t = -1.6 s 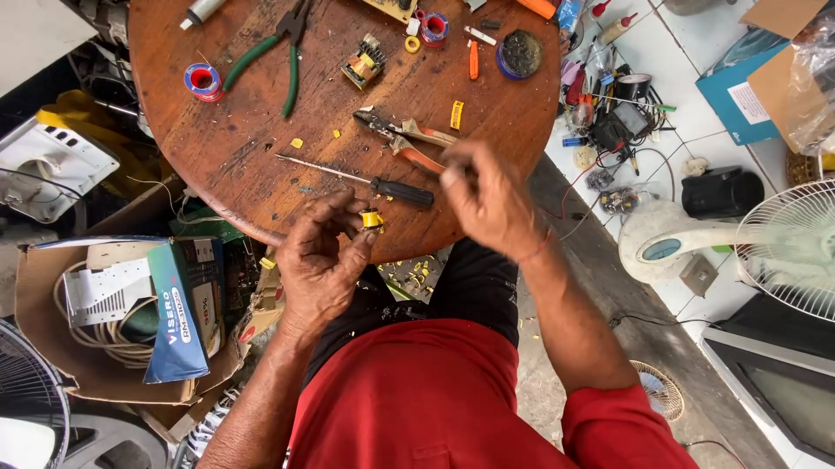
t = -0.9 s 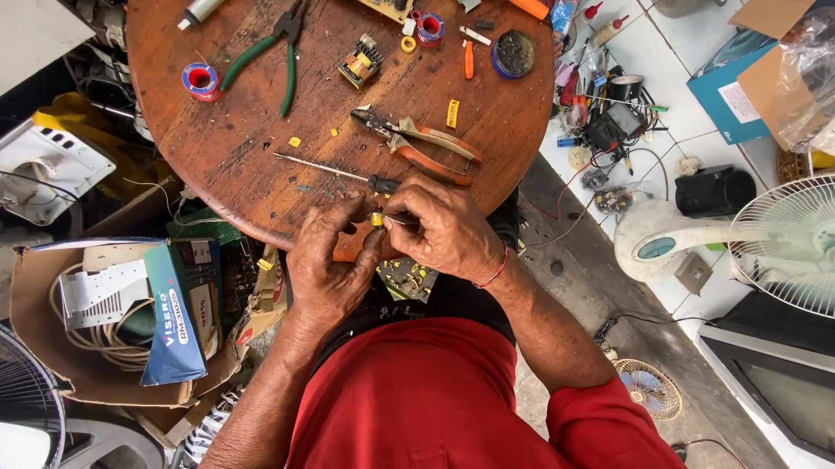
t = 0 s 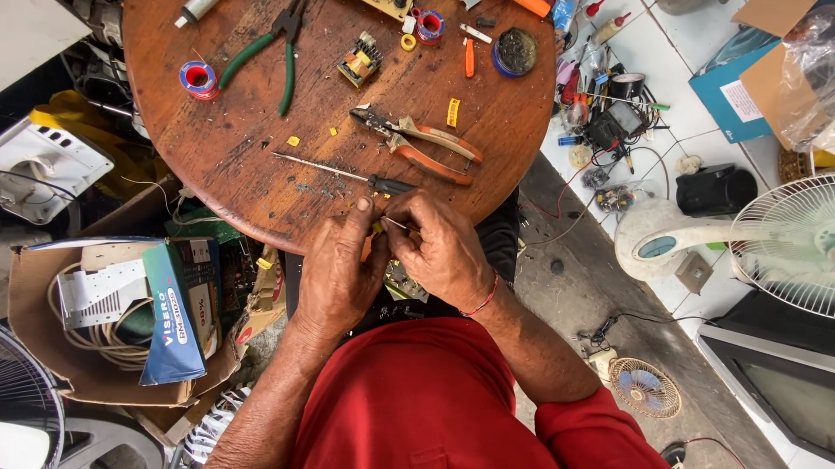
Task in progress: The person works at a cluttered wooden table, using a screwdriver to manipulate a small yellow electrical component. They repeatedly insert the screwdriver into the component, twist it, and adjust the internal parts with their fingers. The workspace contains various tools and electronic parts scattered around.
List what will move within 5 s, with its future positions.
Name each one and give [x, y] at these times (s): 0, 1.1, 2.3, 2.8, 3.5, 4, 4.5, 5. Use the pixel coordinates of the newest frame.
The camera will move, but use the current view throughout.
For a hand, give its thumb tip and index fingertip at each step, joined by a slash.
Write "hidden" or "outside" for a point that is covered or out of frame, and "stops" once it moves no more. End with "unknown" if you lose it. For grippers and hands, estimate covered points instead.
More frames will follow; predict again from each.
small yellow-taped transformer: [377, 227] [379, 227] [363, 209] [367, 218] [372, 218] [367, 217] [341, 206] [347, 203]
yellow-handled utility knife: [398, 225] [410, 225] [410, 206] [387, 228] [394, 229] [400, 219] [405, 211] [411, 203]
left hand: [375, 233]/[363, 200] [380, 232]/[369, 203] [364, 227]/[333, 186] [368, 231]/[339, 190] [375, 231]/[335, 189] [368, 234]/[331, 201] [331, 219]/[338, 191] [327, 206]/[340, 186]
right hand: [391, 222]/[390, 217] [394, 220]/[398, 211] [411, 208]/[398, 178] [385, 232]/[373, 209] [393, 223]/[372, 203] [410, 227]/[394, 208] [447, 131]/[442, 116] [393, 210]/[397, 180]

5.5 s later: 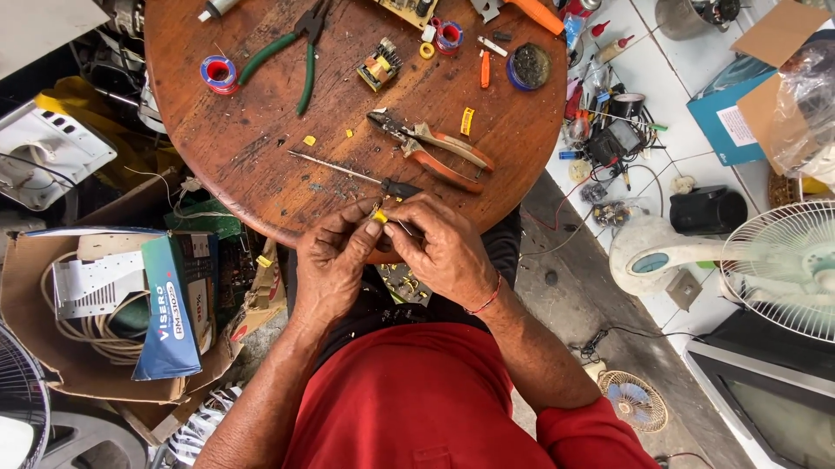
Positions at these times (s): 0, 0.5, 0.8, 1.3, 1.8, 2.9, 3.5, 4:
yellow-handled utility knife: [406, 228] [412, 227] [403, 220] [480, 255] [470, 254] [471, 263] [474, 247] [475, 239]
left hand: [396, 222]/[391, 194] [379, 228]/[380, 194] [369, 218]/[377, 201] [360, 219]/[362, 196] [359, 219]/[360, 200] [359, 229]/[355, 212] [364, 234]/[346, 223] [352, 231]/[347, 227]
right hand: [385, 223]/[382, 215] [389, 224]/[385, 214] [402, 223]/[406, 205] [386, 223]/[393, 219] [381, 225]/[385, 223] [387, 235]/[388, 232] stops

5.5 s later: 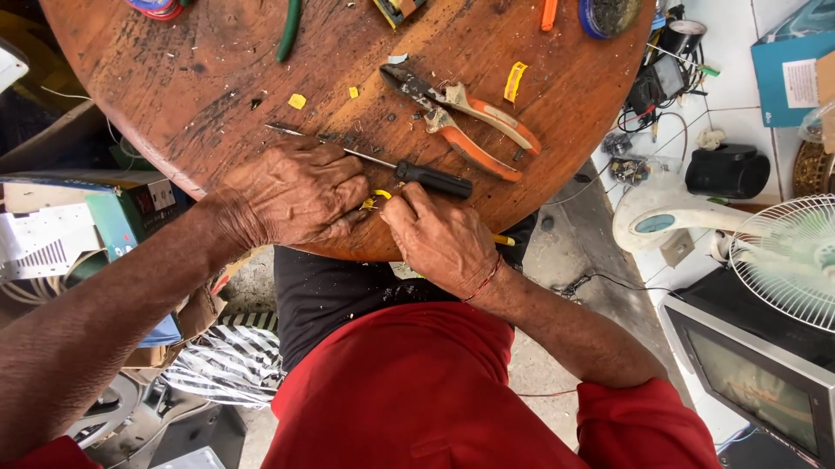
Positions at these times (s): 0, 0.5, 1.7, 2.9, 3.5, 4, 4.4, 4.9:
small yellow-taped transformer: [368, 205] hidden [409, 245] [406, 263] [404, 282] [405, 290] [407, 291] [407, 277]
yellow-handled utility knife: [504, 240] [496, 244] [459, 252] [449, 325] [436, 323] [431, 320] [429, 315] [436, 306]
left hand: [364, 211]/[350, 192] [357, 219]/[350, 197] [410, 269]/[413, 228] [404, 281]/[394, 249] [405, 292]/[398, 264] [412, 297]/[398, 282] [405, 303]/[396, 286] [406, 286]/[393, 265]
right hand: [393, 219]/[399, 218] [390, 219]/[394, 220] [436, 255]/[433, 229] [461, 332]/[444, 266] [431, 333]/[419, 284] [433, 327]/[416, 286] [451, 313]/[415, 282] [440, 313]/[421, 262]

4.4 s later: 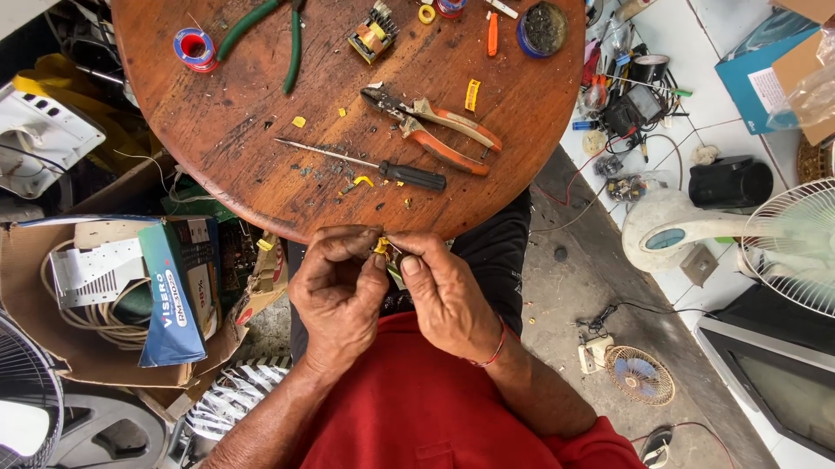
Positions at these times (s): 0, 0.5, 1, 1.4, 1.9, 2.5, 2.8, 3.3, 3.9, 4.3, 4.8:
small yellow-taped transformer: [381, 245] [383, 239] [382, 247] [387, 246] [392, 244] [396, 222] [394, 234] [382, 225] [378, 223] [375, 211] [387, 211]
yellow-handled utility knife: [398, 258] [405, 255] [395, 252] [403, 251] [407, 247] [415, 233] [413, 229] [412, 224] [459, 181] [454, 192] [446, 208]
strip of yellow tape: hidden hidden hidden hidden hidden hidden [398, 223] [393, 213] [434, 168] [457, 118] [442, 128]
left hand: [381, 257]/[371, 238] [383, 246]/[372, 230] [383, 251]/[370, 245] [371, 259]/[376, 242] [381, 244]/[383, 246] [383, 217]/[382, 216] [390, 232]/[385, 219] [375, 230]/[379, 210] [377, 235]/[364, 190] [378, 225]/[356, 184] [393, 225]/[359, 185]
right hand: [414, 252]/[385, 233] [407, 257]/[392, 221] [406, 255]/[383, 232] [417, 253]/[391, 237] [424, 254]/[396, 239] [425, 240]/[405, 222] [423, 233]/[403, 215] [422, 233]/[406, 213] [467, 185]/[451, 164] [478, 121]/[473, 98] [411, 207]/[407, 184]

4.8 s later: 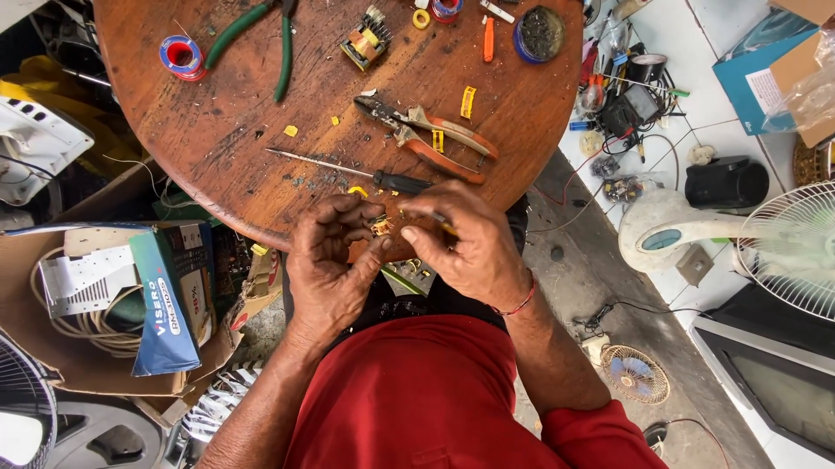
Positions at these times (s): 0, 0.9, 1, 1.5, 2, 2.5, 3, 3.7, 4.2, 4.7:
yellow-handled utility knife: [441, 225] [400, 221] [394, 231] [389, 238] [472, 286] [393, 243] [390, 245] [394, 245] [386, 223] [391, 222]
left hand: [387, 239]/[352, 199] [368, 232]/[338, 196] [364, 233]/[338, 197] [368, 238]/[336, 199] [373, 244]/[365, 223] [374, 241]/[333, 220] [376, 244]/[364, 229] [373, 246]/[336, 216] [380, 232]/[347, 208] [381, 226]/[372, 201]
right hand: [405, 225]/[401, 201] [406, 222]/[399, 218] [398, 242]/[387, 219] [387, 245]/[376, 218] [384, 244]/[374, 225] [394, 241]/[375, 217] [389, 248]/[376, 229] [394, 249]/[379, 218] [397, 224]/[372, 218] [400, 223]/[380, 211]

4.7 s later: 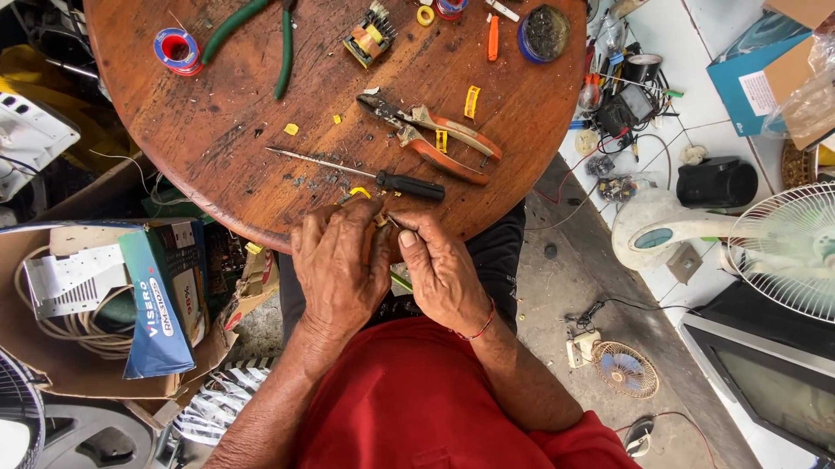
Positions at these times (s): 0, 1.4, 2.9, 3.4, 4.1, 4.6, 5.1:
small yellow-taped transformer: [381, 220] [369, 209] [375, 198] [380, 213] [377, 217] [378, 216] [387, 219]
yellow-handled utility knife: [398, 224] [417, 210] hidden [407, 232] stops
short piece of thin copper wire: hidden [394, 207] [495, 113] stops
left hand: [386, 227]/[378, 202] [366, 214]/[354, 186] [369, 211]/[365, 191] [370, 224]/[367, 199] [377, 230]/[371, 203] [381, 224]/[371, 205] [381, 228]/[370, 193]
right hand: [407, 225]/[386, 212] [428, 218]/[409, 198] [461, 180]/[442, 139] [401, 240]/[387, 204] [401, 246]/[391, 218] [409, 247]/[396, 223] [414, 246]/[400, 220]

